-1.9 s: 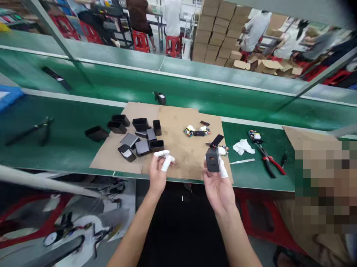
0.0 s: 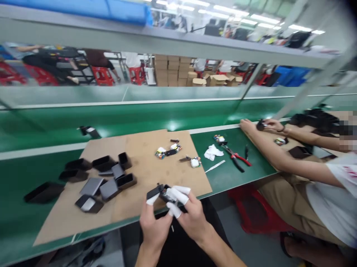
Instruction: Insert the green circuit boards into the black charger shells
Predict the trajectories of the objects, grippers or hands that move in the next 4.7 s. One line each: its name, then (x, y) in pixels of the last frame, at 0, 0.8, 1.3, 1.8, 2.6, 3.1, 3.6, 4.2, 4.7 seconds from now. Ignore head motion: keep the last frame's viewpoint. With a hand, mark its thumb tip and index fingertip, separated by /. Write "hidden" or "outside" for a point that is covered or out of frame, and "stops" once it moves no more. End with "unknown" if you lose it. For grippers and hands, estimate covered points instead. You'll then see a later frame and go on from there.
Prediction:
black charger shell: (155, 194) (154, 189) (135, 201) (120, 205) (122, 203) stops
green circuit board with plug cap: (168, 195) (167, 187) (145, 197) (120, 205) stops
black charger shell: (127, 182) (127, 182) (127, 182) (127, 182) (127, 182) (127, 182) (127, 182) (127, 182) (139, 180)
green circuit board with plug cap: (175, 148) (175, 148) (175, 148) (175, 148) (175, 148) (175, 148) (178, 149) (180, 151) (189, 151)
left hand: (167, 201)/(159, 191) (163, 196)/(156, 190) (142, 206)/(135, 199) (124, 209)/(108, 210) (154, 257)/(149, 239) outside/(163, 250) (111, 246)/(113, 233) (130, 189)/(117, 188) (142, 182)/(141, 181)
right hand: (172, 205)/(170, 189) (169, 195)/(165, 193) (149, 200)/(146, 199) (172, 158)/(173, 154) (167, 264)/outside (192, 202)/(188, 200) (175, 155)/(174, 150) (178, 154)/(181, 150) (188, 156)/(187, 145)

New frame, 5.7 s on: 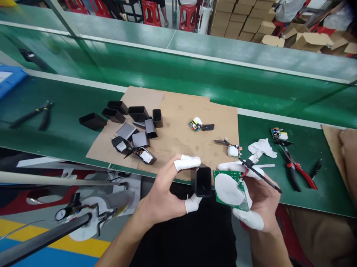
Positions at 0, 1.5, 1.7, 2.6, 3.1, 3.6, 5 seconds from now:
black charger shell: (202, 182) (202, 192) (202, 192) (202, 194) (203, 181) (214, 175) (211, 162)
green circuit board with plug cap: (230, 189) (217, 200) (217, 200) (214, 198) (206, 179) hidden (220, 160)
left hand: (198, 194)/(200, 163) (207, 208)/(213, 175) (206, 208)/(212, 175) (206, 209)/(211, 176) (212, 200)/(199, 169) (210, 198)/(198, 165) (182, 152)/(180, 150)
right hand: (231, 213)/(242, 171) (215, 217)/(228, 197) (215, 218)/(228, 196) (211, 213)/(219, 189) (209, 205)/(215, 183) (229, 185)/(221, 162) (208, 174)/(217, 165)

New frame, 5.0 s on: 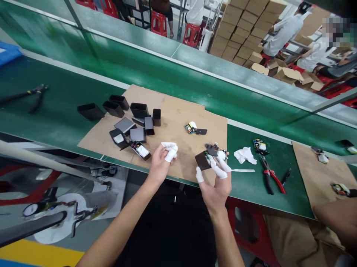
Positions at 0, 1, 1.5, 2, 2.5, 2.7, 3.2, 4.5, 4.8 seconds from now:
black charger shell: (202, 161) (201, 161) (197, 162) (195, 163) (215, 168) (215, 169) (189, 158) (185, 159) (185, 162)
green circuit board with plug cap: (211, 159) (207, 165) (203, 165) (201, 165) (198, 162) (197, 160) (195, 157) (189, 159) (192, 162)
red and black pliers: (269, 172) (269, 172) (269, 172) (269, 172) (269, 172) (269, 172) (269, 172) (278, 172) (264, 173)
left hand: (179, 147)/(176, 147) (180, 152)/(175, 147) (179, 152)/(175, 147) (178, 152)/(176, 148) (179, 152)/(176, 148) (179, 153)/(176, 148) (187, 169)/(187, 154) (190, 162)/(184, 151) (188, 169)/(187, 155)
right hand: (199, 171)/(208, 162) (203, 173)/(203, 168) (200, 173)/(199, 168) (198, 172)/(199, 169) (222, 171)/(213, 161) (220, 172)/(212, 162) (193, 166)/(197, 162) (274, 178)/(271, 180) (272, 186)/(261, 176)

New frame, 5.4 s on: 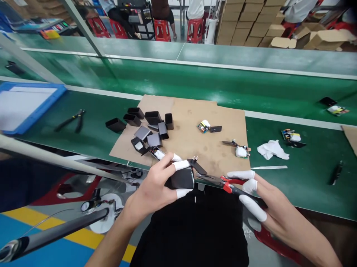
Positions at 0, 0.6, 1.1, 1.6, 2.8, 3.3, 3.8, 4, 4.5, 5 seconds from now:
black charger shell: (159, 154) (159, 154) (159, 154) (159, 154) (159, 154) (159, 154) (172, 163) (180, 172) (187, 178) (189, 178)
green circuit board with plug cap: (158, 154) (158, 154) (158, 154) (158, 154) (158, 154) (158, 154) (174, 162) (187, 172) (197, 178) (198, 179)
black charger shell: (181, 179) (192, 180) (196, 177) (201, 177) (194, 154) (198, 152) stops
green circuit board with plug cap: (192, 176) (202, 178) (205, 178) (210, 177) (213, 159) stops
red and black pliers: (229, 185) (232, 188) (233, 186) (237, 184) (241, 169) (244, 177) (247, 186) (235, 187) (228, 186) (229, 187)
left hand: (188, 184)/(192, 166) (189, 181)/(201, 170) (195, 182)/(206, 170) (198, 179)/(207, 170) (202, 161)/(197, 147) (166, 165)/(154, 165) (178, 167)/(167, 157) (182, 175)/(182, 163) (186, 179)/(194, 171) (185, 180)/(193, 173)
right hand: (241, 197)/(240, 199) (243, 200)/(242, 201) (233, 192)/(231, 191) (238, 189)/(235, 189) (247, 172)/(250, 180) unknown

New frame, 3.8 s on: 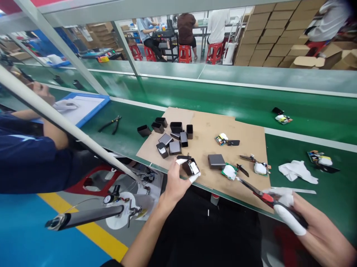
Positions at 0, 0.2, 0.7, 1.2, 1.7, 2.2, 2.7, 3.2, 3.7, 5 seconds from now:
black charger shell: (191, 168) (199, 176) (207, 182) (208, 183) (207, 182) (211, 181) (210, 180) (208, 179) (209, 192) (210, 189)
green circuit board with plug cap: (194, 168) (207, 177) (216, 183) (217, 185) (216, 181) (219, 176) (218, 176) (217, 180) (221, 197) (221, 190)
red and black pliers: (268, 198) (255, 195) (247, 194) (248, 196) (243, 195) (205, 219) (204, 225) (261, 240) (261, 211) (257, 205)
left hand: (197, 172)/(188, 161) (202, 179)/(203, 167) (206, 183)/(215, 176) (205, 184)/(213, 178) (202, 182)/(212, 180) (215, 187)/(219, 172) (217, 189)/(217, 173) (217, 191)/(216, 173) (214, 197)/(219, 181) (212, 193)/(218, 184)
right hand: (278, 210)/(268, 198) (268, 211)/(259, 203) (258, 208)/(252, 206) (260, 209)/(255, 208) (255, 201)/(262, 208) (245, 210)/(241, 210) (204, 231)/(204, 227) (261, 248)/(253, 240) (263, 226)/(269, 228) (249, 207)/(245, 203)

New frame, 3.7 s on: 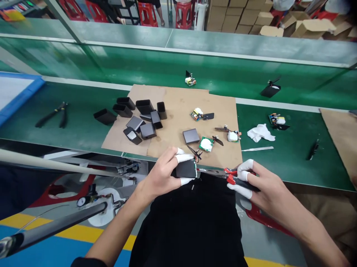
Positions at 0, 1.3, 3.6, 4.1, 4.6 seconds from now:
black charger shell: (186, 169) (187, 167) (175, 139) stops
green circuit board with plug cap: (197, 171) (198, 165) hidden (224, 149) (224, 149)
red and black pliers: (230, 175) (226, 170) hidden (269, 132) (253, 159)
green circuit board with plug cap: (190, 81) (190, 81) hidden (185, 102) (181, 109)
right hand: (233, 186)/(238, 186) (222, 173)/(219, 171) unknown

